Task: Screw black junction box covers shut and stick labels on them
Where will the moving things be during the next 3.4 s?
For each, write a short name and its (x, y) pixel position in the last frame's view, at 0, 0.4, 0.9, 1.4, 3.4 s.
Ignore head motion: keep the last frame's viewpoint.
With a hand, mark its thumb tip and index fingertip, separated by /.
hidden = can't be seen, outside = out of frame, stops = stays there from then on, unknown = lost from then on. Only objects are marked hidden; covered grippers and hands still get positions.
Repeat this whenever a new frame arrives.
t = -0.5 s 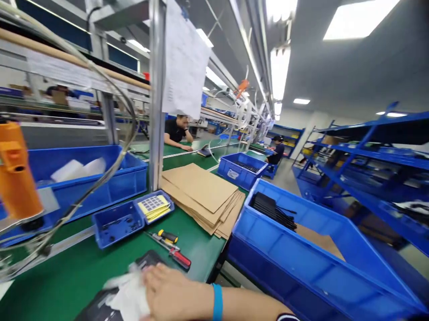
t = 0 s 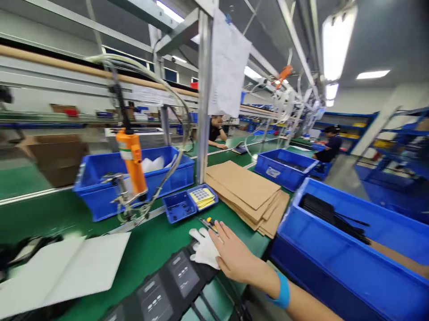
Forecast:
white cloth glove: (204, 248) (180, 273) outside outside (237, 204)
batch of labelled black junction boxes: (161, 294) (161, 294) (161, 294) (161, 294) (138, 316)
right hand: (213, 264)/(206, 239) outside/(162, 296) unknown

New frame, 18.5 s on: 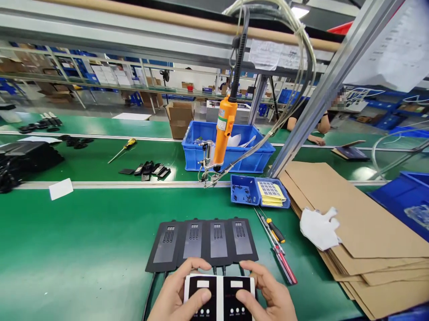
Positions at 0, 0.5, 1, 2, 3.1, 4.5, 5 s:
white label backing sheet: (220, 298) (224, 303) (238, 320) (241, 318) (232, 287) (211, 317) (213, 317)
black panel label: (237, 299) (291, 271) (244, 238) (244, 237) (242, 236) stops
black panel label: (202, 299) (209, 299) hidden hidden (222, 282) (219, 235) (217, 237)
left hand: (210, 281)/(209, 271) (212, 267)/(216, 271) (208, 285)/(229, 259) (213, 282)/(234, 257) (215, 269)/(221, 241) (187, 279)/(205, 259) (182, 290)/(208, 259)
right hand: (241, 287)/(240, 265) (287, 251)/(282, 255) (247, 218)/(245, 221) (245, 218)/(243, 221) (242, 231)/(238, 221) (228, 219)/(230, 222) (221, 220)/(223, 223)

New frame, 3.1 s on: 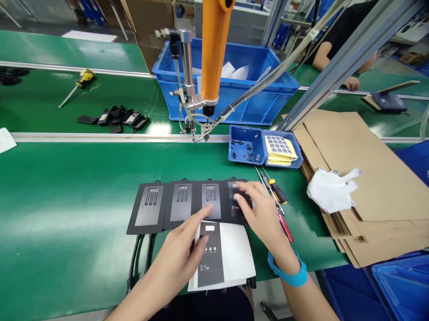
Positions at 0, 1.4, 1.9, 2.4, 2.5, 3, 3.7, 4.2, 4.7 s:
white label backing sheet: (223, 255) (199, 277) (201, 276) (203, 277) (203, 277) (188, 244) hidden hidden hidden
white label backing sheet: hidden hidden hidden hidden hidden hidden (161, 264) (154, 287) (166, 285)
black panel label: (210, 253) (212, 202) (210, 202) (210, 202) (211, 202) (206, 204) stops
black panel label: hidden hidden hidden hidden hidden hidden (189, 255) (187, 207) (183, 205)
black panel label: hidden hidden hidden hidden hidden hidden (141, 273) (135, 281) (160, 260)
left hand: (203, 235)/(212, 207) (173, 242)/(194, 222) (168, 252)/(197, 221) (171, 253)/(201, 222) (171, 253)/(201, 222) (162, 241)/(169, 214) (143, 247)/(155, 233) (141, 242)/(155, 235) (154, 244)/(165, 223)
right hand: (239, 196)/(235, 184) (221, 183)/(224, 186) (213, 183)/(216, 186) (213, 183)/(215, 186) (213, 184)/(214, 186) (201, 219)/(199, 213) (195, 236)/(189, 228) (193, 193)/(196, 197) (181, 183)/(188, 186)

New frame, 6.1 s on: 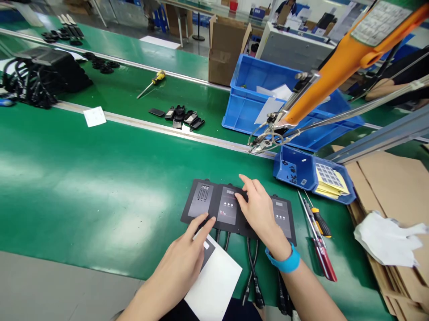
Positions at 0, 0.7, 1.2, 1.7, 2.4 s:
white label backing sheet: (213, 281) (212, 263) (183, 278) (185, 274) (187, 275)
black panel label: (206, 253) (200, 264) (203, 198) (200, 201) (199, 202)
left hand: (197, 242)/(213, 219) (194, 231)/(200, 233) (174, 232)/(181, 230) (180, 230)/(185, 220) (173, 233)/(188, 219)
right hand: (239, 193)/(237, 180) (226, 251)/(215, 242) (220, 193)/(219, 195) (213, 182)/(213, 184) (207, 184)/(209, 187)

